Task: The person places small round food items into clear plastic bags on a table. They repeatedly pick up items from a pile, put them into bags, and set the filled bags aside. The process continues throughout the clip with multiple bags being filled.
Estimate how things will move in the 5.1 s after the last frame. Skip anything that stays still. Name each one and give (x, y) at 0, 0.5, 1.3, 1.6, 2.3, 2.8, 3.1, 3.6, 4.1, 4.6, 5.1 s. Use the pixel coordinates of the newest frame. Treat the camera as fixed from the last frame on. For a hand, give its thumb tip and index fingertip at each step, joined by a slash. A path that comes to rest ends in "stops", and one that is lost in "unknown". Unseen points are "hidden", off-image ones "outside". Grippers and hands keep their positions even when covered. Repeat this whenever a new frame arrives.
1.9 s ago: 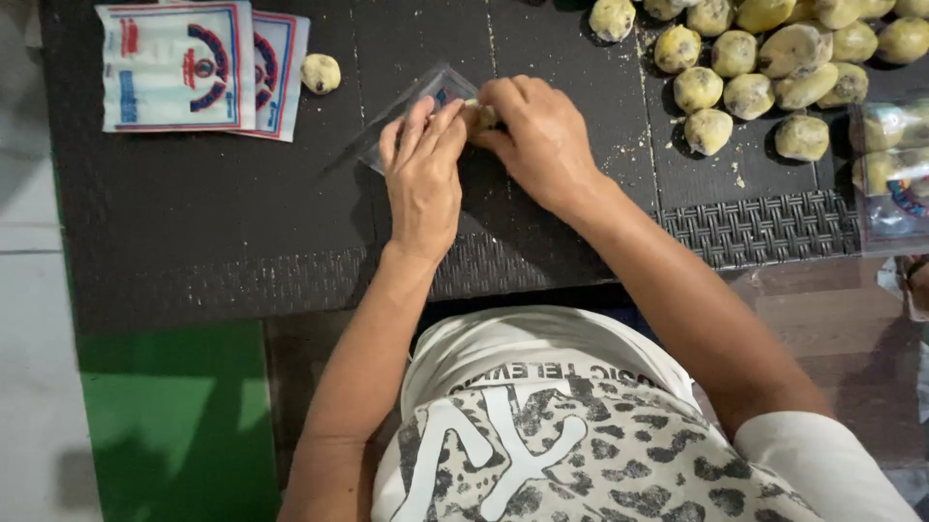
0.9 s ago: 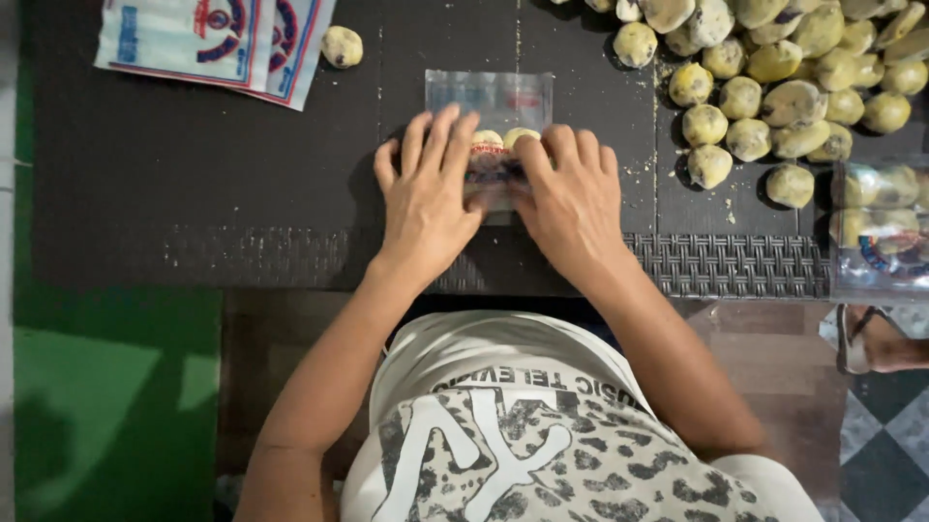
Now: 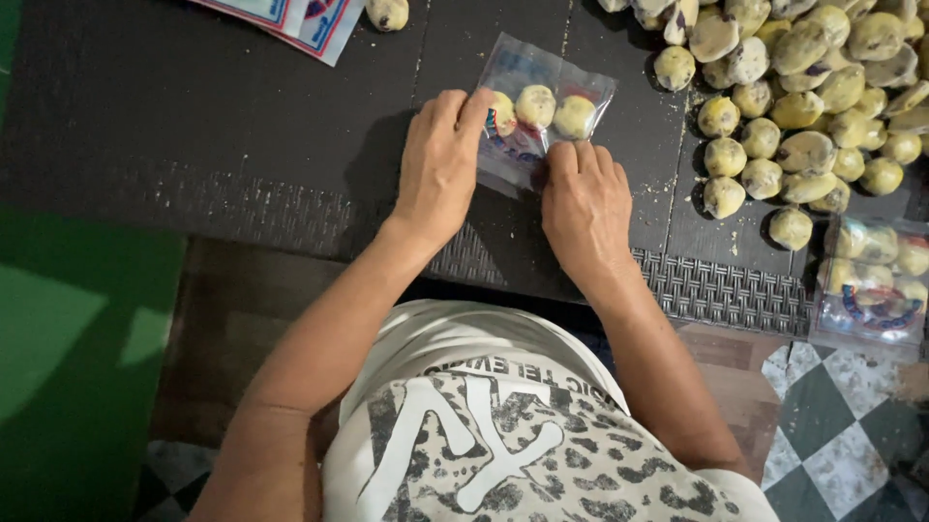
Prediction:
clear printed plastic bag: (540, 119) (503, 94) (540, 106) (577, 112) (603, 104) (607, 101) (594, 101) (593, 94) (564, 91) (567, 89) (578, 99)
round yellow pastry: (496, 113) (495, 86) (494, 71) (506, 80) (519, 97) (521, 100) (515, 100) (515, 92) (494, 86) (504, 72) (518, 65)
round yellow pastry: (536, 106) (535, 92) (534, 69) (548, 74) (554, 79) (558, 80) (551, 79) (552, 75) (532, 70) (544, 64) (559, 63)
round yellow pastry: (575, 116) (574, 99) (574, 72) (587, 73) (593, 65) (597, 67) (587, 65) (590, 66) (570, 61) (583, 67) (597, 70)
round yellow pastry: (723, 197) (723, 197) (723, 197) (723, 197) (743, 154) hidden hidden hidden hidden hidden (518, 121)
round yellow pastry: (724, 158) (724, 158) (724, 158) (697, 157) (632, 156) (583, 154) (586, 153) hidden hidden hidden (539, 109)
round yellow pastry: (717, 117) (717, 117) (717, 117) (717, 117) (717, 117) (717, 117) (715, 115) (606, 190) (571, 131) (575, 125) (576, 112)
left hand: (471, 130)/(492, 102) (484, 142)/(487, 150) (492, 132)/(516, 98) (531, 152)/(563, 112) (587, 171)/(606, 121) (584, 151)/(602, 114) (607, 175)/(624, 120) (587, 145)/(613, 125) (577, 134)/(593, 124) (563, 124)/(599, 106) (508, 162)/(503, 96)
right hand: (562, 180)/(561, 174) (513, 98)/(518, 89) (571, 149)/(571, 99) (667, 193)/(692, 147) (735, 170)/(752, 132) (597, 174)/(627, 157) (700, 132)/(728, 98) (602, 201)/(643, 174) (588, 153)/(603, 135) (601, 159)/(601, 171) (593, 169)/(594, 157)

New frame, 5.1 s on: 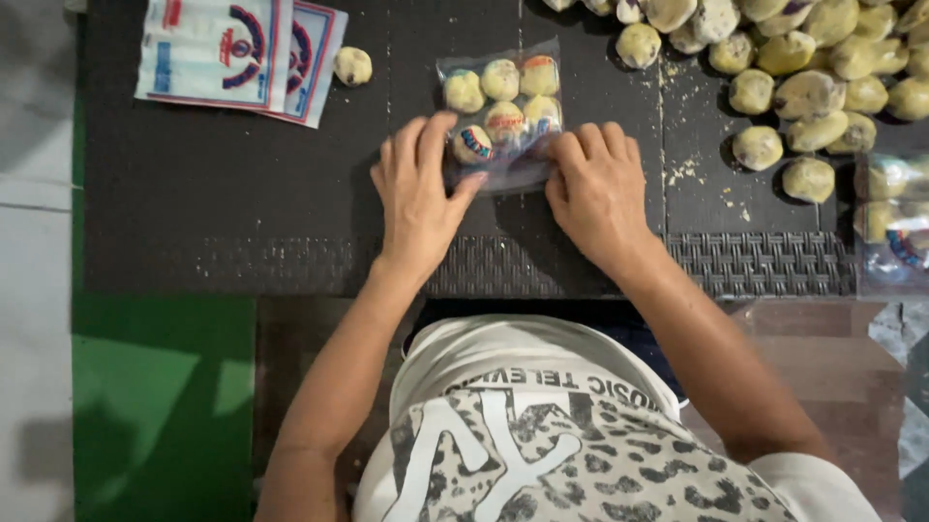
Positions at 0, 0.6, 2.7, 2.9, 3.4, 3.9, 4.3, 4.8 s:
clear printed plastic bag: (502, 116) (491, 110) (922, 191) stops
clear printed plastic bag: hidden (232, 45) (232, 45) (191, 59) (210, 66) (408, 83) (324, 73) (403, 106)
round yellow pastry: (472, 142) (435, 112) hidden hidden hidden hidden hidden hidden
left hand: (477, 179)/(453, 123) (441, 171)/(447, 180) (290, 81)/(272, 55) (251, 66)/(248, 69) (232, 51)/(229, 50) (432, 147)/(421, 147) (345, 102)/(345, 136) (448, 176)/(462, 136)
right hand: (561, 168)/(558, 158) (466, 120)/(469, 114) (633, 248)/(635, 202) (589, 214)/(592, 192) (596, 206)/(599, 186) (444, 146)/(453, 115) outside (498, 30)/outside

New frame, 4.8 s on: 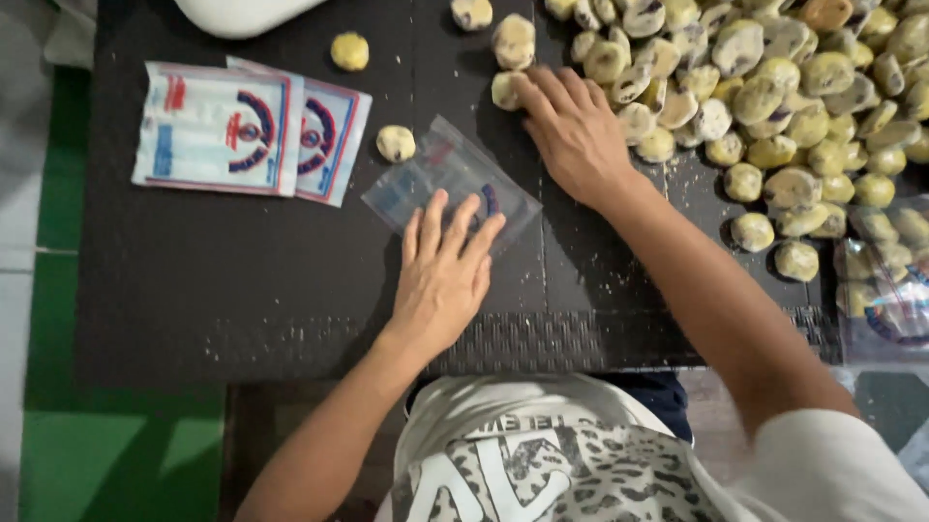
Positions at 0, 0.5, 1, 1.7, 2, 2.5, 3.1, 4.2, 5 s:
clear printed plastic bag: (451, 196) (490, 208) (522, 212) (521, 210) (517, 218) (511, 220) (506, 214) (513, 202) (539, 198)
round yellow pastry: (508, 90) (555, 253) hidden hidden hidden hidden hidden (480, 222) (488, 193)
round yellow pastry: hidden (615, 194) (615, 191) (562, 247) (561, 262) hidden hidden (524, 223) (528, 181)
round yellow pastry: hidden hidden hidden (643, 159) (620, 127) (614, 211) (581, 250) (558, 214) (558, 164)
left hand: (485, 255)/(500, 219) (525, 246)/(519, 219) (546, 247)/(555, 222) (549, 252)/(551, 217) (567, 263)/(558, 234) (555, 261)/(554, 231) (551, 254)/(567, 230) (507, 246)/(508, 245) (539, 249)/(568, 214)
right hand: (528, 118)/(515, 78) (558, 242)/(572, 224) (617, 201)/(625, 183) (564, 262)/(573, 261) (593, 176)/(620, 128) (622, 185)/(636, 174) (573, 260)/(591, 223) (561, 233)/(561, 233) (632, 221)/(651, 193)

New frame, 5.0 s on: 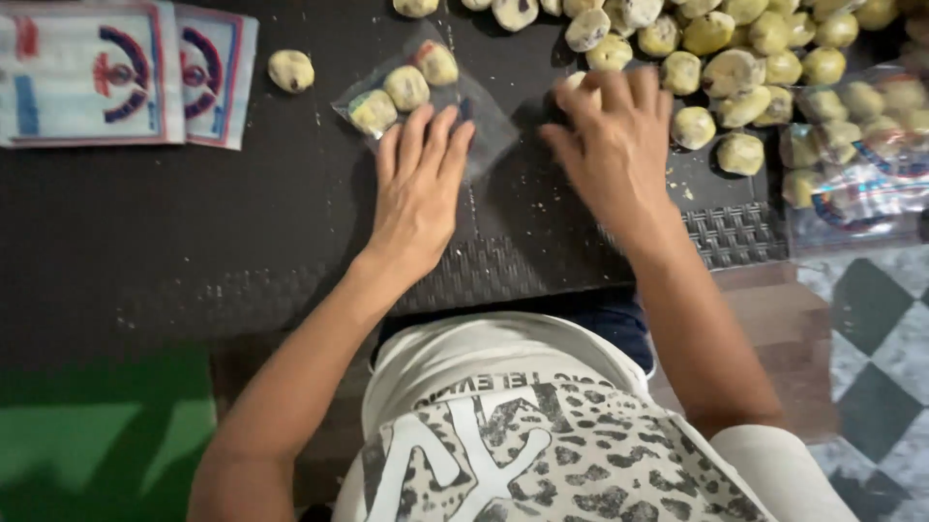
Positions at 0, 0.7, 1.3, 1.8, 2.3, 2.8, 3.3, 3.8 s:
clear printed plastic bag: (425, 109) (425, 104) (426, 104) (425, 101) (421, 104) (410, 101) (400, 105) (412, 91)
round yellow pastry: (373, 112) (376, 118) (380, 114) (378, 114) (372, 112) (365, 106) (357, 92) (367, 68)
round yellow pastry: (406, 88) (405, 89) (411, 88) (408, 86) (405, 87) (397, 83) (394, 73) (408, 60)
round pale yellow pastry: (578, 90) hidden hidden hidden hidden hidden hidden (368, 105)
round yellow pastry: (586, 29) (577, 31) (495, 146) (493, 142) (468, 132) (442, 123) (416, 113) hidden
round yellow pastry: (608, 54) (608, 54) (608, 54) (591, 97) (513, 158) (487, 124) (452, 103) (461, 101)
left hand: (443, 171)/(468, 128) (473, 151)/(472, 102) (476, 142)/(479, 102) (501, 145)/(491, 102) (477, 135)/(487, 133) (467, 136)/(474, 133) (410, 166)/(413, 118) (441, 155)/(453, 96)
right hand: (547, 130)/(560, 94) (568, 66)/(553, 60) (502, 144)/(521, 135) (586, 122)/(596, 84) (510, 173)/(531, 151) (487, 144)/(504, 112) (480, 125)/(470, 121) (475, 129)/(477, 135)

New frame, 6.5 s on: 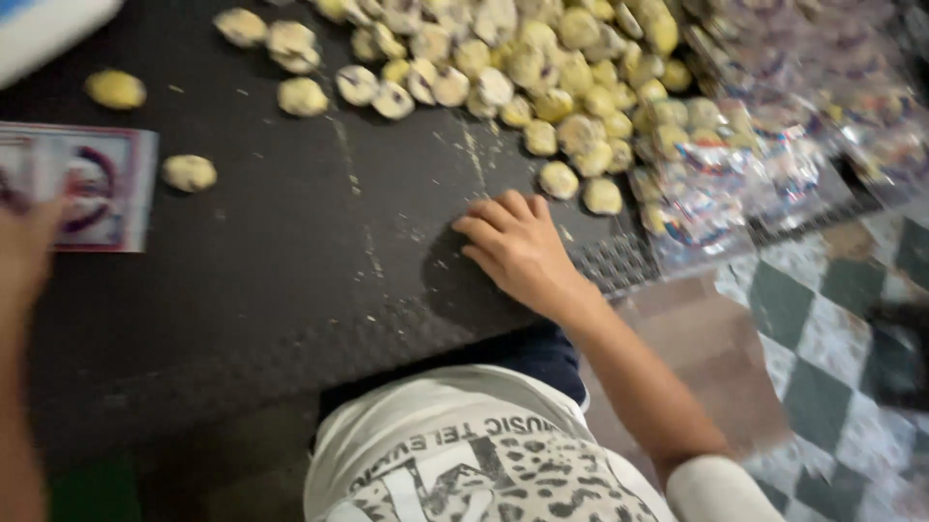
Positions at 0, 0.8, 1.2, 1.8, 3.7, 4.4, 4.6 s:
clear printed plastic bag: (29, 177) outside (137, 215) (159, 201) (207, 195) (217, 222) (225, 216)
round yellow pastry: (302, 97) (302, 97) (302, 97) (322, 137) hidden hidden hidden
round yellow pastry: hidden hidden hidden hidden (341, 102) (335, 221) (324, 211)
left hand: (77, 180)/(38, 154) (18, 188)/outside (273, 237)/(252, 239) (273, 249)/(269, 220) (333, 213)/(295, 169) (295, 204)/(295, 191) (293, 216)/(306, 194)
right hand: (463, 246)/(458, 227) (451, 233)/(446, 229) (267, 212)/(265, 227) (316, 139)/(300, 115) (352, 107)/(338, 89) (361, 245)/(344, 213) (349, 212)/(322, 186)

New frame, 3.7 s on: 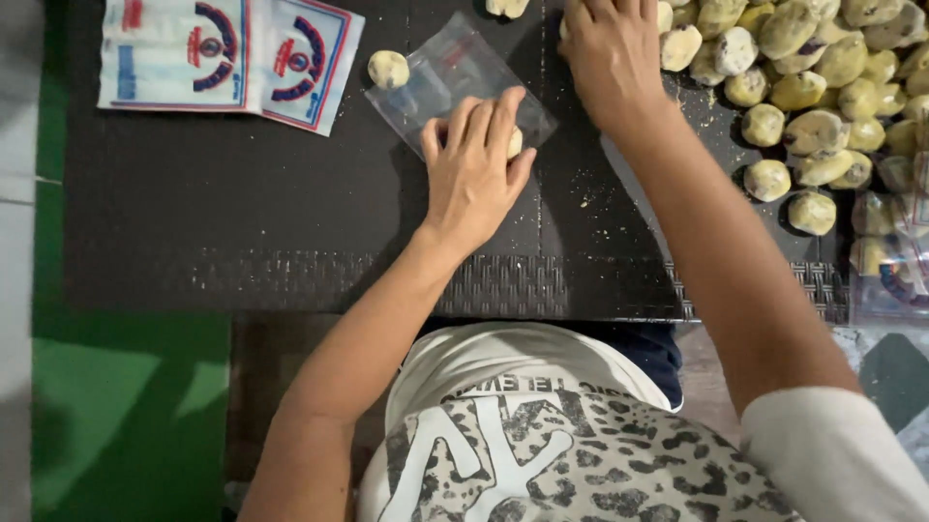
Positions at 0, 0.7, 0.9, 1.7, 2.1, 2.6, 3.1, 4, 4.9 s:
clear printed plastic bag: (459, 101) (461, 129) (464, 124) (490, 120) (495, 134) (497, 117) (492, 114) (516, 119) (530, 113)
round yellow pastry: hidden hidden hidden hidden hidden (467, 134) (451, 89) (463, 120) (475, 112)
round yellow pastry: (511, 141) hidden hidden hidden (511, 154) (505, 122) (490, 80) (493, 97) (510, 91)
round yellow pastry: (569, 28) (532, 159) (525, 146) (551, 161) (543, 147) (542, 113) (527, 73) (525, 75) (542, 72)
left hand: (529, 150)/(521, 93) (508, 131)/(513, 117) (499, 143)/(519, 123) (527, 163)/(555, 138) (483, 177)/(510, 158) (488, 162)/(498, 159) (453, 168)/(451, 100) (524, 181)/(548, 134) (547, 150)/(564, 115)
right hand: (576, 36)/(576, 12) (547, 191)/(547, 153) (547, 153)/(537, 119) (576, 182)/(568, 187) (551, 165)/(558, 171) (567, 155)/(551, 135) (553, 161)/(522, 84) unknown

